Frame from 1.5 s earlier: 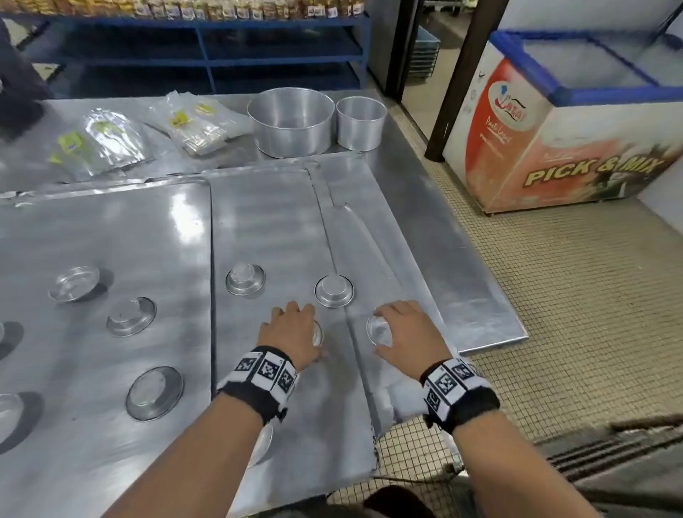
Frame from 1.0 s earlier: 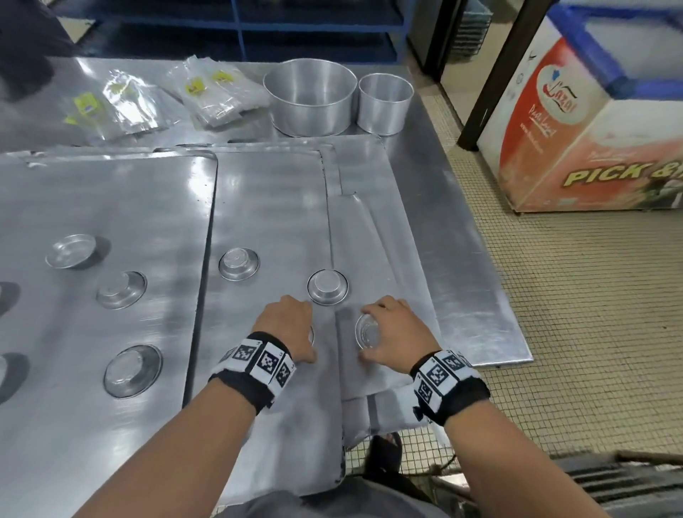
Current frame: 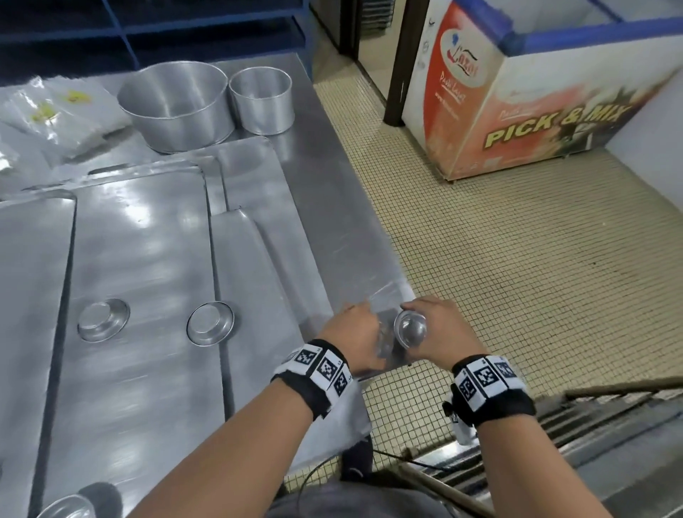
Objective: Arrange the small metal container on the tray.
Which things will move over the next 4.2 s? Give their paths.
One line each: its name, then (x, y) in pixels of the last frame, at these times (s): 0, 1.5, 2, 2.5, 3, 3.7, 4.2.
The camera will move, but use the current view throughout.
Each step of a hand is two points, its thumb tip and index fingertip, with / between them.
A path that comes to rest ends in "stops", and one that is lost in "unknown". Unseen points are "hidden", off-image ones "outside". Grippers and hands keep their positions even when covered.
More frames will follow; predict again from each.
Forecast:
small round metal tin: (102, 319) (102, 319) (101, 317) (137, 312) (178, 307) (336, 286) (362, 291)
small round metal tin: (210, 323) hidden (199, 322) (199, 324) (248, 304) (375, 278) (386, 284)
left hand: (394, 358)/(374, 344) (230, 320)/(231, 310) (124, 318)/(101, 302) (128, 323)/(113, 305) (186, 308)/(160, 317) (349, 303)/(331, 278) (370, 303)/(358, 277)
right hand: (405, 355)/(403, 304) (280, 334)/(283, 317) (182, 341)/(198, 304) (183, 348)/(203, 303) (225, 325)/(254, 302) (365, 299)/(376, 268) (383, 304)/(386, 268)

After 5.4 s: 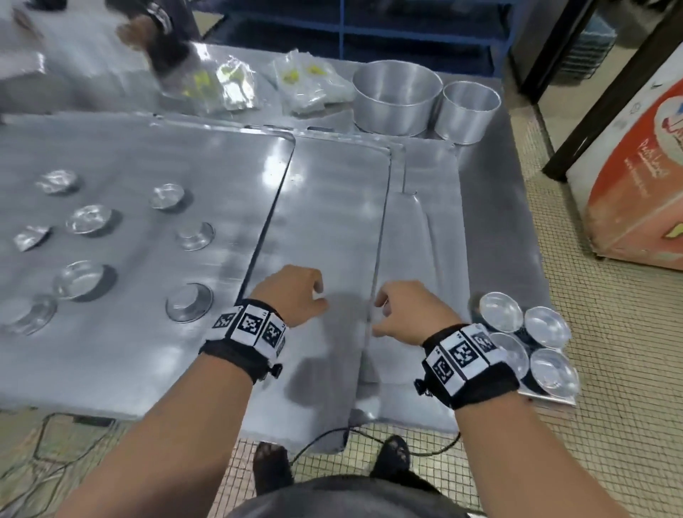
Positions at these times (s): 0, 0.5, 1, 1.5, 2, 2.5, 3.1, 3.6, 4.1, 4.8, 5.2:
small round metal tin: (189, 301) (202, 296) (206, 299) (277, 273) (424, 259) (494, 268) (495, 278) stops
small round metal tin: hidden (229, 364) (242, 360) (328, 314) (455, 270) (530, 280) (525, 285) (530, 279) (537, 285) stops
left hand: (329, 300)/(321, 292) (198, 309)/(197, 277) (210, 317)/(201, 288) (290, 288)/(270, 263) (440, 275)/(420, 259) (516, 277)/(506, 252) (514, 287)/(507, 259) (494, 266)/(487, 257) (335, 269)/(327, 255) (107, 279)/(93, 251) (107, 280)/(94, 263)
right hand: (372, 330)/(375, 306) (215, 398)/(240, 336) (230, 392)/(242, 339) (315, 345)/(328, 295) (446, 294)/(458, 255) (520, 292)/(539, 264) (529, 294)/(543, 270) (512, 279)/(525, 258) (364, 283)/(373, 256) (166, 259)/(191, 225) (173, 253)/(192, 226)

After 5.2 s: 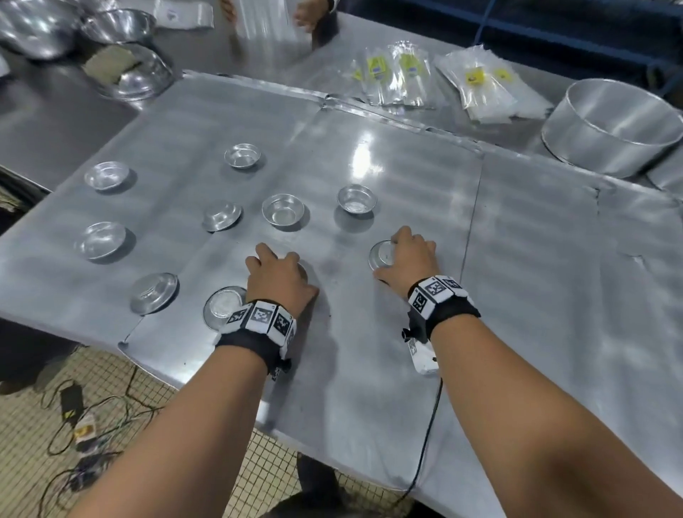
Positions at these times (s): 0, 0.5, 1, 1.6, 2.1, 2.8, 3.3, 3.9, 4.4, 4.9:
small round metal tin: hidden (368, 288) (547, 329) outside outside outside outside outside stops
small round metal tin: (384, 256) (425, 286) (593, 354) outside outside outside outside outside stops
left hand: (311, 289)/(294, 264) (393, 312)/(365, 269) (566, 358)/(549, 342) outside outside outside outside (573, 339)/(551, 309) (307, 305)/(295, 271) (240, 299)/(241, 291)
right hand: (376, 272)/(396, 245) (418, 302)/(435, 266) (588, 363)/(623, 362) outside outside outside outside (613, 369)/(608, 327) (366, 313)/(374, 283) (285, 248)/(293, 214)

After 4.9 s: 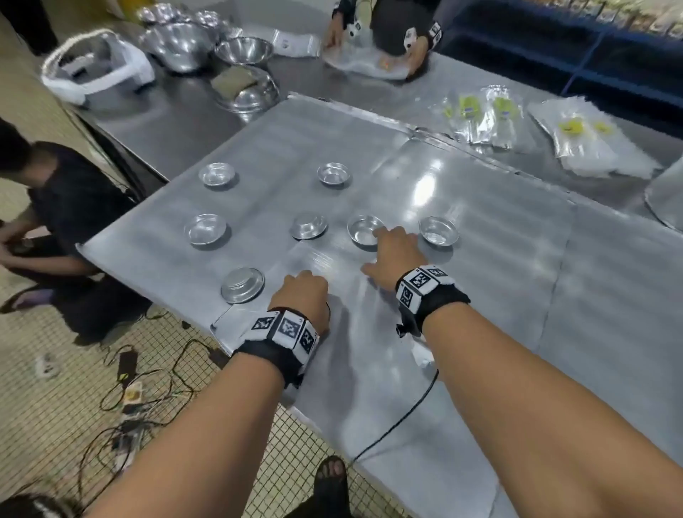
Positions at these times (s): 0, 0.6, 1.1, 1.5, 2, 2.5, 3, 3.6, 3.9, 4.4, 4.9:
small round metal tin: (315, 311) (314, 311) (423, 338) (529, 365) outside outside outside outside outside stops
small round metal tin: (365, 230) (362, 234) (414, 304) (554, 378) outside outside outside outside outside stops
left hand: (320, 307)/(320, 300) (330, 323)/(314, 292) (388, 333)/(366, 304) (538, 400)/(497, 366) outside outside outside outside outside (504, 270)/(496, 252) (349, 239)/(333, 211)
right hand: (367, 267)/(379, 236) (351, 250)/(371, 218) (405, 329)/(426, 298) (554, 414)/(574, 366) outside outside outside outside outside (546, 301)/(558, 287) (424, 239)/(445, 216)

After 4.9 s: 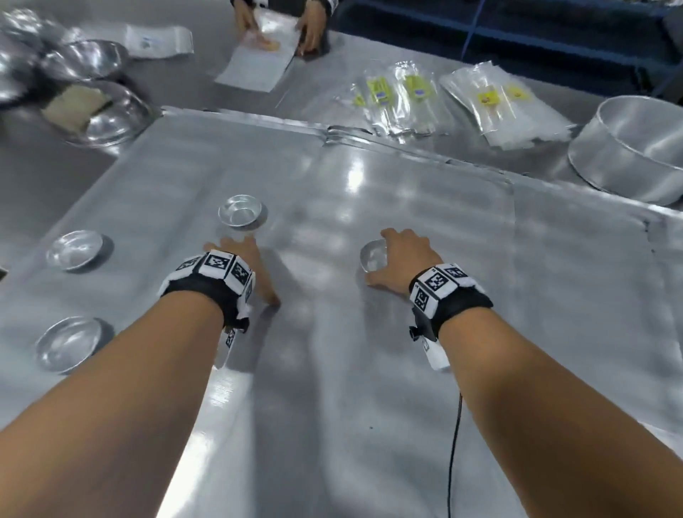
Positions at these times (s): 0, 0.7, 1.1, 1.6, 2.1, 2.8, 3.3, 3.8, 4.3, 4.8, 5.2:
small round metal tin: hidden hidden (432, 336) (611, 389) outside outside outside outside outside stops
small round metal tin: (376, 256) (395, 269) (514, 322) outside outside outside outside outside outside outside outside
left hand: (276, 300)/(248, 264) (276, 311)/(266, 285) (472, 365)/(432, 308) outside outside outside outside outside outside outside (582, 446)/(549, 407)
right hand: (366, 277)/(384, 238) (385, 298)/(396, 252) (513, 362)/(509, 297) outside outside outside outside outside outside outside (660, 491)/(634, 420)

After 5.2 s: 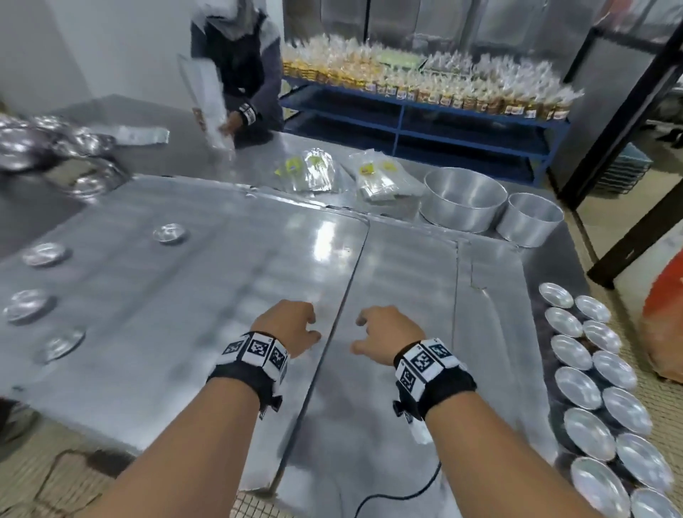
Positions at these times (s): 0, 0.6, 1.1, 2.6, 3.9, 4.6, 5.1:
small round metal tin: (26, 304) (26, 304) (17, 304) (164, 322) (458, 410) (526, 347) (565, 284)
small round metal tin: (62, 344) (62, 344) (59, 346) (202, 350) (502, 449) (569, 380) (597, 297)
left hand: (319, 331)/(314, 318) (111, 346)/(107, 337) (6, 321)/(2, 299) (147, 342)/(154, 308) (466, 447)/(456, 398) (537, 367)/(523, 333) (587, 294)/(562, 276)
right hand: (351, 347)/(358, 321) (138, 359)/(150, 333) (16, 352)/(52, 320) (159, 361)/(193, 333) (486, 482)/(507, 474) (555, 396)/(584, 359) (596, 306)/(611, 288)

